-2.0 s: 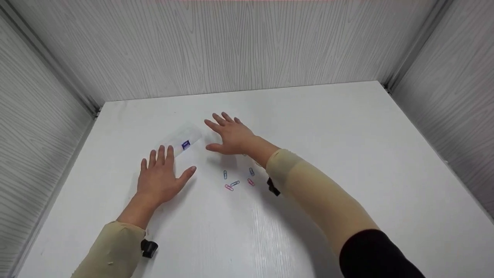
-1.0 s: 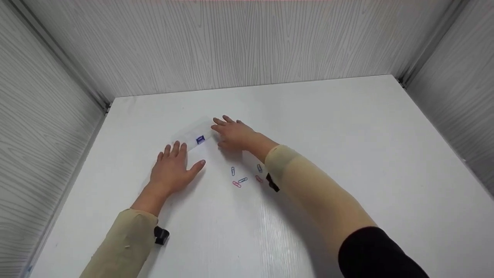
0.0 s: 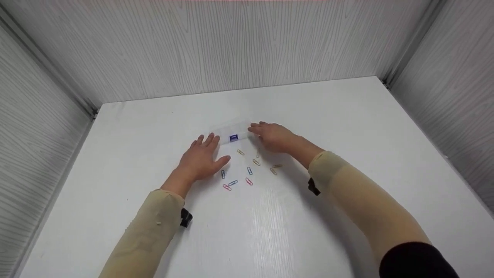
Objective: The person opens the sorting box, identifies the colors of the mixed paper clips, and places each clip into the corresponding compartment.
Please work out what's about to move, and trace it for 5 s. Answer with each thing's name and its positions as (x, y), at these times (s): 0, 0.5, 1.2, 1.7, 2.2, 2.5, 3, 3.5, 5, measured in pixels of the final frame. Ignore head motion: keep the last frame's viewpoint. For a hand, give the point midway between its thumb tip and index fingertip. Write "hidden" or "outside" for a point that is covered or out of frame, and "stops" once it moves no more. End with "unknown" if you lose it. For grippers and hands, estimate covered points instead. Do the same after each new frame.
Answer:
clear plastic sorting box with blue latch: (232, 132) (249, 133) (257, 133) stops
left hand: (221, 143) (237, 143) (245, 143) (245, 141) (245, 142) (244, 142) (244, 142) (245, 139) (252, 135)
right hand: (250, 130) (268, 131) (276, 133) (277, 134) (274, 128) (270, 126) stops

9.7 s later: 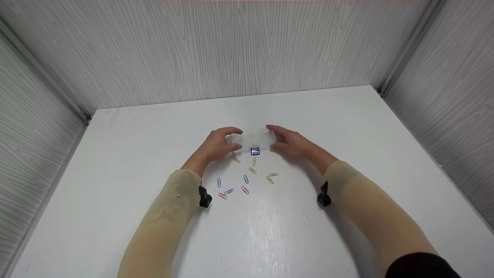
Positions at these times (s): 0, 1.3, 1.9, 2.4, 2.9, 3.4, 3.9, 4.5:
left hand: (239, 135) (229, 119) (228, 117) (221, 117) (221, 125) (228, 130) (230, 135) (229, 135)

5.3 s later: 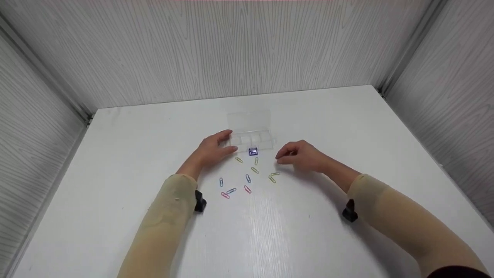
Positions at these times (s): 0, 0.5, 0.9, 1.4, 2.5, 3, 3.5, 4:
right hand: (274, 157) (272, 169) (272, 170) stops

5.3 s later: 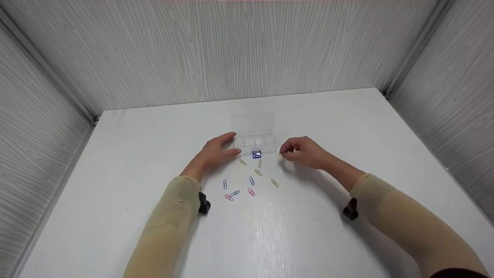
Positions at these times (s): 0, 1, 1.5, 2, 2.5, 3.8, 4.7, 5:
yellow paper clip: (280, 155) (272, 133) (269, 140) stops
right hand: (279, 152) (270, 128) (273, 133) (271, 160) (271, 176) (270, 179) stops

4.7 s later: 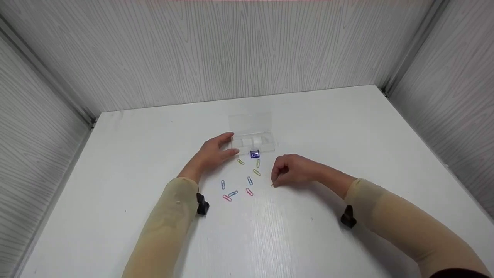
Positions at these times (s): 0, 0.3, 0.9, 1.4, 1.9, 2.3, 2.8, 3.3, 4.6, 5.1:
yellow paper clip: (272, 185) (272, 185) (270, 182) (269, 159) (268, 137) (267, 130) (267, 130) (267, 131) hidden hidden
right hand: (271, 179) (270, 180) (270, 175) (269, 155) (267, 133) (266, 126) (267, 126) (266, 127) (260, 141) (253, 160)

